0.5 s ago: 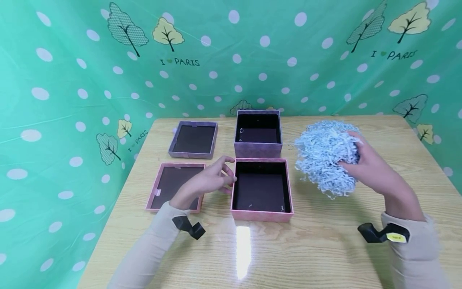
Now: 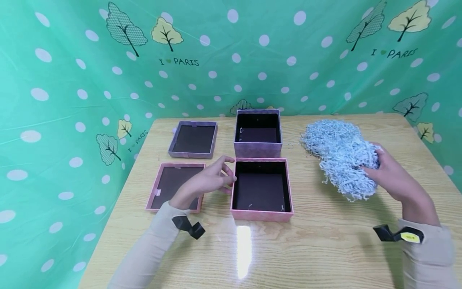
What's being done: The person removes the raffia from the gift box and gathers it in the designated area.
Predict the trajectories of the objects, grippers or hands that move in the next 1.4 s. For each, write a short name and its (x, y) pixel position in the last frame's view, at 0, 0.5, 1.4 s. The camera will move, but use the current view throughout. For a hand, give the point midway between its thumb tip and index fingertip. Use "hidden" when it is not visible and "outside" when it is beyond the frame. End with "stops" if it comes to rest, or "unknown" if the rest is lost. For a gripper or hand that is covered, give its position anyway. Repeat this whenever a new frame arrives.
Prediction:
bunch of light blue raffia: (350, 169) (357, 184) (370, 194)
right hand: (360, 153) (374, 167) (383, 178)

